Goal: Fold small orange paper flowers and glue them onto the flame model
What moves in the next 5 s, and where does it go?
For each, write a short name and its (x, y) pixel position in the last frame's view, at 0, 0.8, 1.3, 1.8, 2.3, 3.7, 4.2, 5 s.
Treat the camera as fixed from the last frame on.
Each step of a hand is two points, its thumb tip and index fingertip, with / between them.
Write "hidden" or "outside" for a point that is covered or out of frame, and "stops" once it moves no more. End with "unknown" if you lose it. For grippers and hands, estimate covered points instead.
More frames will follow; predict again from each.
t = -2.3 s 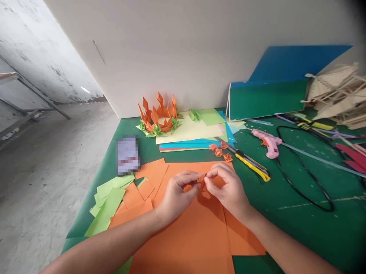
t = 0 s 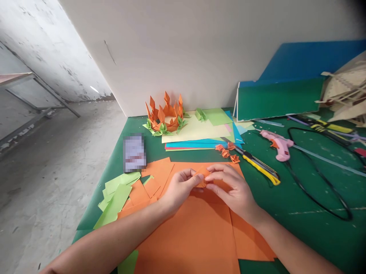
left hand: (205, 173)/(199, 182) (204, 177)/(195, 186) (202, 177)/(194, 185) (208, 177)/(203, 185) (209, 177)/(204, 186) (209, 181)/(204, 187) (208, 178)/(202, 181) (207, 178)/(207, 178)
right hand: (209, 183)/(206, 182) (208, 187)/(204, 186) (210, 185)/(201, 183) (213, 181)/(211, 184) (212, 183)/(210, 185) (212, 180)/(214, 173) (211, 180)/(214, 184) (211, 181)/(208, 184)

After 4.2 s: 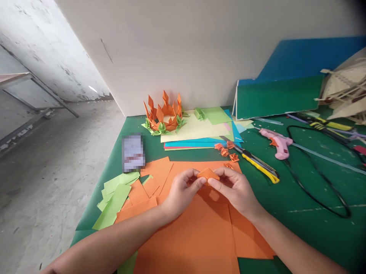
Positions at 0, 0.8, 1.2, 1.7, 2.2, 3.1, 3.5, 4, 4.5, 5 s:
small folded orange paper: (208, 176) (203, 175) (204, 178) (204, 175) (204, 179) (202, 177) (205, 178) (199, 182) (199, 183) (205, 174)
left hand: (207, 177)/(201, 180) (205, 177)/(205, 177) (201, 173)/(198, 181) (205, 175)/(204, 184) (210, 180)/(208, 186) (209, 178)/(205, 183) (206, 175)/(206, 171) (202, 173)/(202, 169) (202, 173)/(204, 175) (202, 173)/(204, 174)
right hand: (210, 179)/(213, 183) (210, 180)/(207, 183) (208, 183)/(207, 178) (212, 178)/(212, 179) (212, 177)/(216, 182) (210, 180)/(212, 183) (212, 177)/(212, 178) (211, 183)/(199, 185) (209, 187)/(199, 188) (213, 179)/(206, 178)

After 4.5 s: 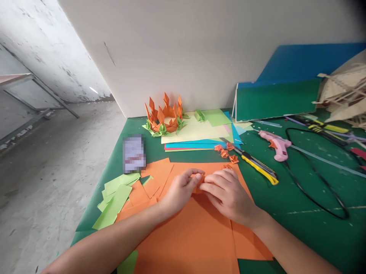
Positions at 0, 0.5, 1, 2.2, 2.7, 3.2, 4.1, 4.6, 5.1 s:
small folded orange paper: (200, 183) (206, 175) (207, 177) (210, 185) (205, 180) (203, 178) (203, 176) (206, 177) (206, 177)
left hand: (202, 174)/(204, 176) (203, 174)/(205, 175) (209, 181)/(214, 176) (210, 184)/(213, 184) (203, 172)/(200, 177) (203, 174)/(206, 180) (205, 175)/(208, 183) (210, 179)/(214, 183) (211, 180)/(211, 182)
right hand: (209, 188)/(199, 189) (213, 180)/(207, 179) (211, 180)/(210, 182) (208, 179)/(210, 173) (209, 181)/(211, 172) (210, 180)/(205, 179) (209, 182)/(206, 181) (210, 180)/(210, 183) (210, 180)/(212, 180)

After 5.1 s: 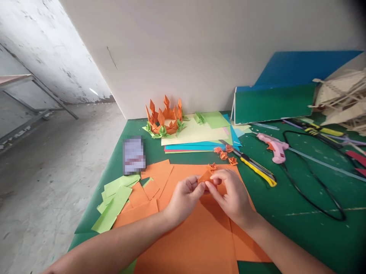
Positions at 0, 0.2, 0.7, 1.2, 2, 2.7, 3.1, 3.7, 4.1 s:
left hand: (211, 182)/(211, 184) (208, 179)/(211, 181) (210, 185)/(207, 179) (204, 181)/(196, 177) (201, 180)/(195, 180) (206, 180)/(204, 175) (209, 183)/(204, 177) stops
right hand: (210, 182)/(212, 182) (210, 182)/(211, 174) (210, 182)/(219, 188) (210, 184)/(215, 187) (206, 187)/(205, 183) (207, 185)/(208, 179) stops

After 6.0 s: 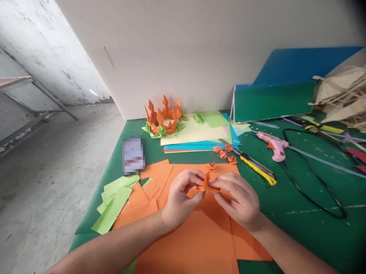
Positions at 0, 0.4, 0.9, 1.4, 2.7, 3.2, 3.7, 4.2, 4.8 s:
left hand: (204, 190)/(203, 189) (205, 186)/(206, 184) (207, 182)/(205, 179) (203, 178)/(200, 186) (201, 174)/(204, 173) (204, 177)/(204, 174) (201, 174)/(202, 171) (203, 175)/(203, 174) (205, 180)/(206, 179)
right hand: (217, 188)/(211, 186) (213, 185)/(208, 184) (209, 181)/(215, 187) (204, 187)/(213, 192) (214, 182)/(208, 180) (213, 186)/(207, 182) (212, 185)/(207, 181) (209, 184)/(204, 183) (209, 179)/(209, 184)

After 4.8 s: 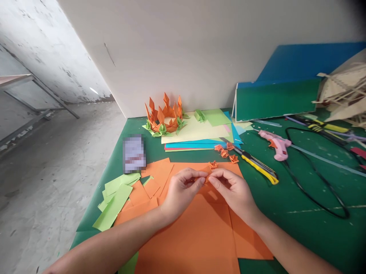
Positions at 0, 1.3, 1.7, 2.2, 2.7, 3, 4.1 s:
left hand: (207, 179)/(208, 177) (206, 182)/(206, 182) (207, 182)/(205, 179) (211, 181)/(203, 172) (208, 176)/(199, 171) (212, 181)/(203, 177) (208, 177)/(200, 184)
right hand: (210, 177)/(210, 182) (210, 178)/(213, 175) (209, 179)/(222, 190) (210, 179)/(220, 190) (207, 181)/(210, 190) (212, 178)/(210, 168) (212, 181)/(206, 181)

